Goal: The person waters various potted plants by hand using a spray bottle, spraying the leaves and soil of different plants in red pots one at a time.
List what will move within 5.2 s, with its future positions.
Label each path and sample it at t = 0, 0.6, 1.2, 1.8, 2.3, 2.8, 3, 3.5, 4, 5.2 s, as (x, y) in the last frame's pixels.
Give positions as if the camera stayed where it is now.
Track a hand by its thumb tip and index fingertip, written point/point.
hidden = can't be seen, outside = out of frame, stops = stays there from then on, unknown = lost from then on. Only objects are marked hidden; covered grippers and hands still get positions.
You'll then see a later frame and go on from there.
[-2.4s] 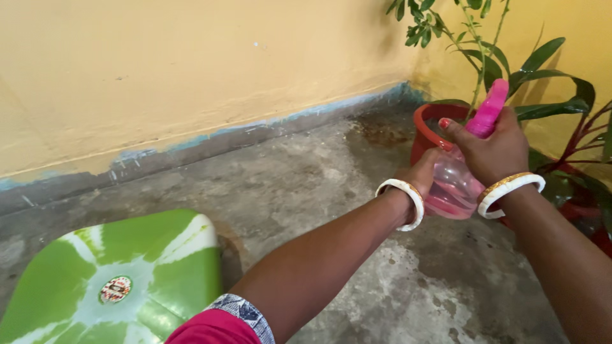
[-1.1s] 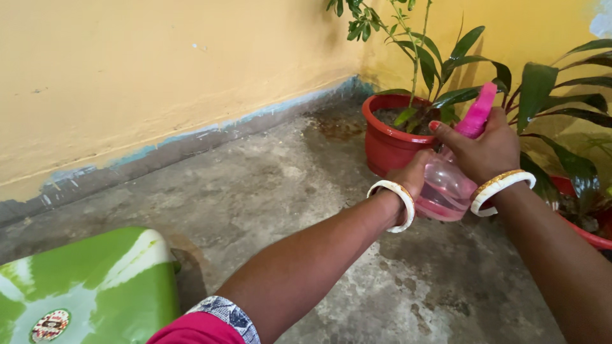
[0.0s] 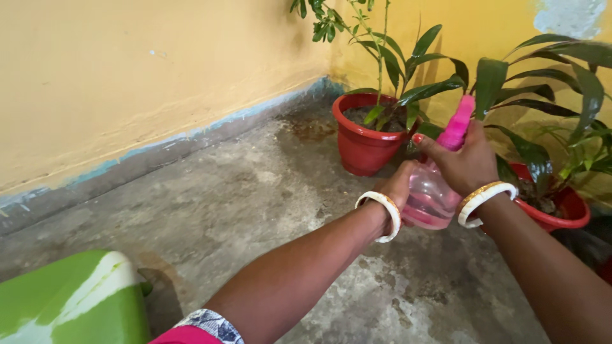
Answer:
pink spray bottle: (441, 170) (461, 175) (489, 196) (517, 198) (522, 202) (536, 207) (541, 208) (576, 218) (602, 235) outside
left hand: (416, 162)/(429, 178) (434, 162)/(449, 179) (461, 176)/(481, 190) (488, 181)/(507, 195) (493, 183)/(504, 196) (512, 185)/(518, 196) (511, 188)/(510, 206) (543, 200)/(539, 212) (564, 216)/(584, 237) (594, 244)/(605, 265)
right hand: (419, 140)/(451, 136) (441, 150)/(475, 134) (477, 171)/(514, 153) (502, 169)/(535, 154) (508, 172)/(538, 163) (518, 180)/(554, 168) (525, 178)/(559, 168) (557, 185)/(572, 181) (582, 199)/(607, 200) outside

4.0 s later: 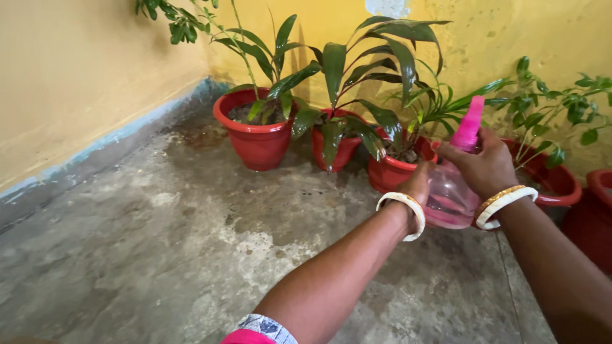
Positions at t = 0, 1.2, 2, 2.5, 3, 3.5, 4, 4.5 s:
pink spray bottle: (458, 171) (481, 192) (523, 208) (532, 214) (553, 227) (567, 246) (569, 260) (586, 261)
left hand: (432, 163)/(449, 176) (455, 180)/(466, 193) (493, 194)/(497, 209) (505, 196)/(506, 210) (525, 206)/(520, 224) (535, 225)/(535, 243) (543, 236)/(538, 252) (560, 234)/(566, 259)
right hand: (439, 147)/(456, 143) (465, 165)/(490, 153) (510, 182)/(538, 172) (518, 183)/(547, 168) (539, 195)/(573, 189) (557, 217)/(588, 200) (557, 224)/(595, 216) (571, 223)/outside

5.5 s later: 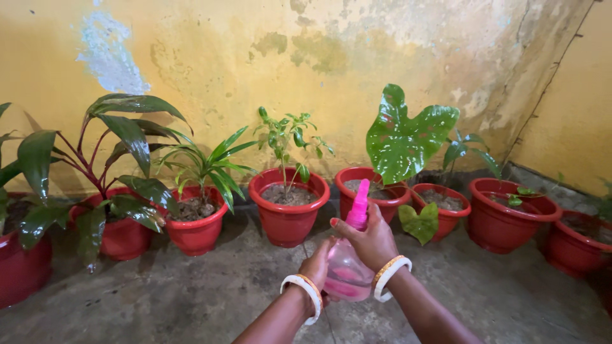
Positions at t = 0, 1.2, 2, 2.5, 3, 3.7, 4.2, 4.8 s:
pink spray bottle: (353, 247) (390, 243) (399, 251) (410, 255) (419, 258) (426, 263) (432, 256) (429, 232)
left hand: (331, 233)/(345, 251) (367, 230)/(382, 253) (375, 237)/(390, 261) (387, 240)/(404, 266) (398, 242)/(409, 269) (405, 247)/(417, 275) (412, 241)/(426, 269) (401, 220)/(414, 242)
right hand: (335, 223)/(359, 203) (373, 218)/(396, 206) (381, 225)/(404, 212) (393, 228)/(416, 213) (402, 231)/(427, 213) (411, 236)/(430, 225) (415, 229)/(439, 213) (416, 209)/(438, 195)

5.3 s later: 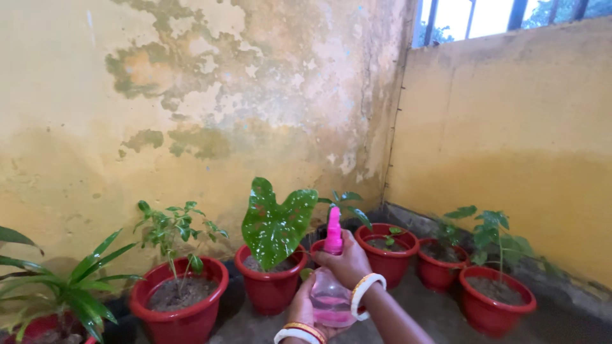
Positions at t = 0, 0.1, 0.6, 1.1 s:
pink spray bottle: (333, 274) (339, 267) (342, 267) (343, 264)
left hand: (306, 273)/(327, 282) (311, 271)/(332, 278) (308, 269)/(329, 274) (320, 264)/(339, 268)
right hand: (316, 256)/(330, 238) (323, 248)/(334, 235) (323, 246)/(333, 230) (324, 245)/(342, 231)

